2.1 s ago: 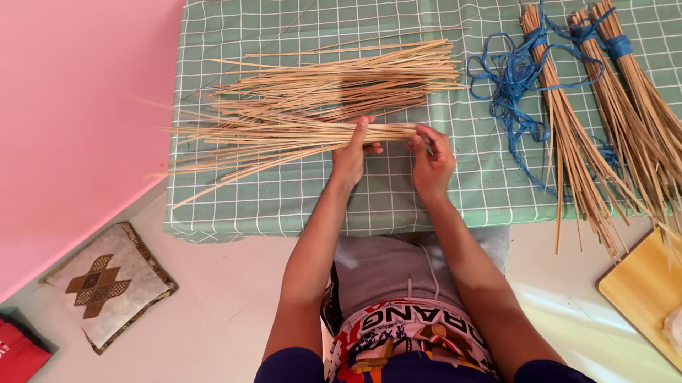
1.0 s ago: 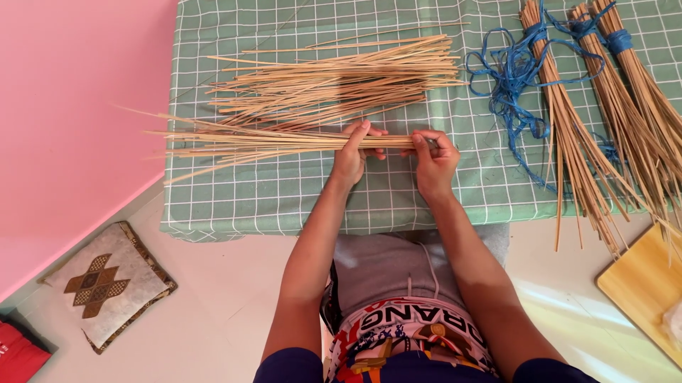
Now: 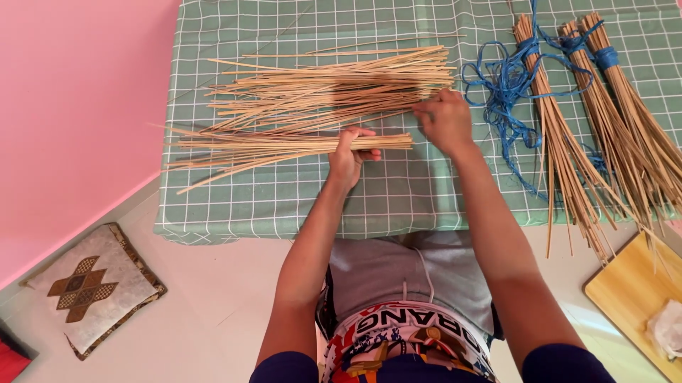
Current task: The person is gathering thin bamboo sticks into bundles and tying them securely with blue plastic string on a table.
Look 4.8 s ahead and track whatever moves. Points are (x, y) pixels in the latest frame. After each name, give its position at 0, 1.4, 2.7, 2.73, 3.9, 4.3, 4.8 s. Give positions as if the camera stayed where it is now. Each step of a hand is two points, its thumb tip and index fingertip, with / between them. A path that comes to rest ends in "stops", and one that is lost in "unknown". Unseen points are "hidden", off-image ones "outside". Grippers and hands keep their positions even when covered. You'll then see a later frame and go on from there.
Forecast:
right hand: (415, 111)/(414, 108) (405, 140)/(402, 141) (409, 144)/(414, 135) (409, 144)/(414, 135) (419, 104)/(421, 103) (454, 103)/(453, 101) (483, 102)/(478, 98)

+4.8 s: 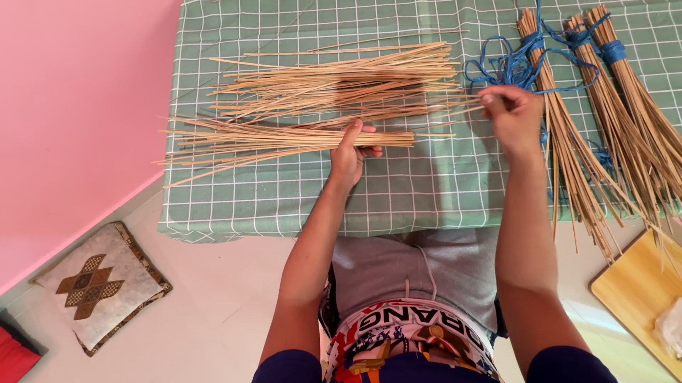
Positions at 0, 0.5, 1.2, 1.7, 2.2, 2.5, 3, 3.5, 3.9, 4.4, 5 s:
left hand: (356, 123)/(370, 130) (357, 122)/(370, 129) (361, 122)/(376, 124) (365, 121)/(378, 114) (365, 121)/(377, 116) (364, 122)/(375, 120) (365, 119)/(372, 125) (362, 118)/(368, 120) (363, 119)/(368, 123) stops
right hand: (486, 99)/(481, 95) (480, 103)/(480, 95) (479, 102)/(483, 96) (442, 120)/(446, 112) (420, 131)/(420, 124) (432, 125)/(446, 117) (434, 126)/(455, 118) (433, 128)/(440, 124) (431, 129)/(436, 125) (414, 137)/(415, 128) (411, 140)/(413, 133)

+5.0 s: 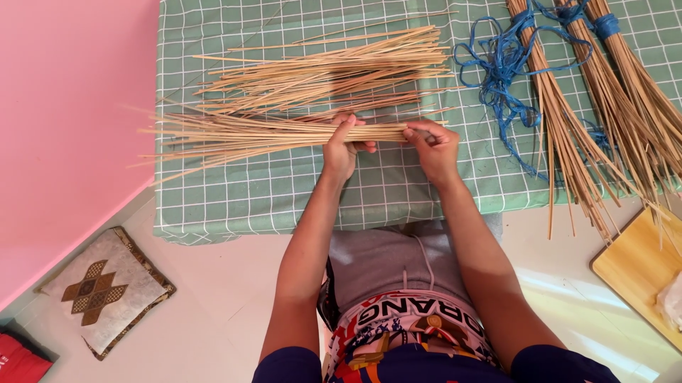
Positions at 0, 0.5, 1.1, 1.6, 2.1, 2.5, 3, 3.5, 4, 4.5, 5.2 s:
left hand: (348, 115)/(358, 122) (348, 118)/(354, 123) (347, 118)/(354, 124) (351, 117)/(361, 123) (356, 119)/(363, 106) (353, 115)/(364, 107) (346, 113)/(361, 114) (348, 114)/(358, 112) (346, 112)/(351, 115) (352, 115)/(363, 120) (356, 116)/(366, 121)
right hand: (402, 132)/(403, 126) (402, 107)/(401, 92) (414, 89)/(410, 96) (445, 75)/(440, 74) (423, 91)/(417, 93) (410, 115)/(407, 117) (403, 116)/(405, 100) (408, 137)/(427, 103) (392, 147)/(408, 111) (412, 129)/(414, 111) (405, 131)/(404, 115)

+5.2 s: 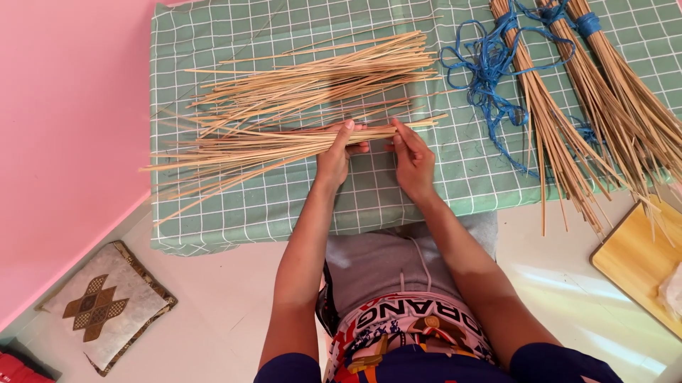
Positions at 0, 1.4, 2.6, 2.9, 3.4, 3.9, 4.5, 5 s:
right hand: (396, 135)/(394, 119) (397, 139)/(396, 130) (438, 110)/(436, 109) (451, 107)/(444, 106) (439, 113)/(435, 110) (402, 123)/(407, 94) (394, 151)/(420, 109) (382, 153)/(406, 114)

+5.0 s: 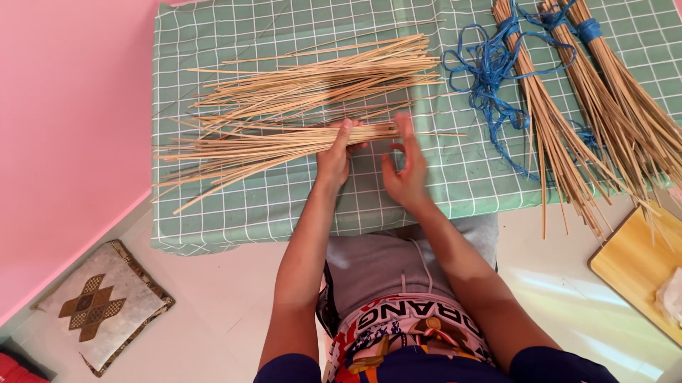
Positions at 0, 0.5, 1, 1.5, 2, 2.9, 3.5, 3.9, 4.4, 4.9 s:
single thin bamboo stick: hidden hidden hidden hidden hidden hidden (358, 125) (343, 108) (344, 75) hidden
right hand: (384, 154)/(409, 116) (378, 161)/(411, 119) (377, 161)/(404, 118) (381, 163)/(401, 121) (384, 162)/(397, 122) (377, 165)/(398, 119) (434, 134)/(433, 133) (435, 141)/(434, 137) (466, 113)/(459, 113) (391, 122)/(377, 128)

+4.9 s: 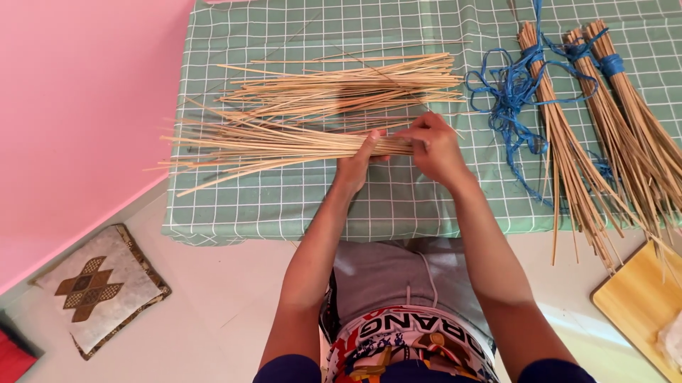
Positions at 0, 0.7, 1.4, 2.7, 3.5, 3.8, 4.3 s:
right hand: (411, 133)/(397, 137) (421, 151)/(432, 127) (409, 159)/(418, 132) (437, 107)/(430, 111) (414, 139)/(428, 115) (420, 142)/(423, 123) (424, 127)/(426, 129)

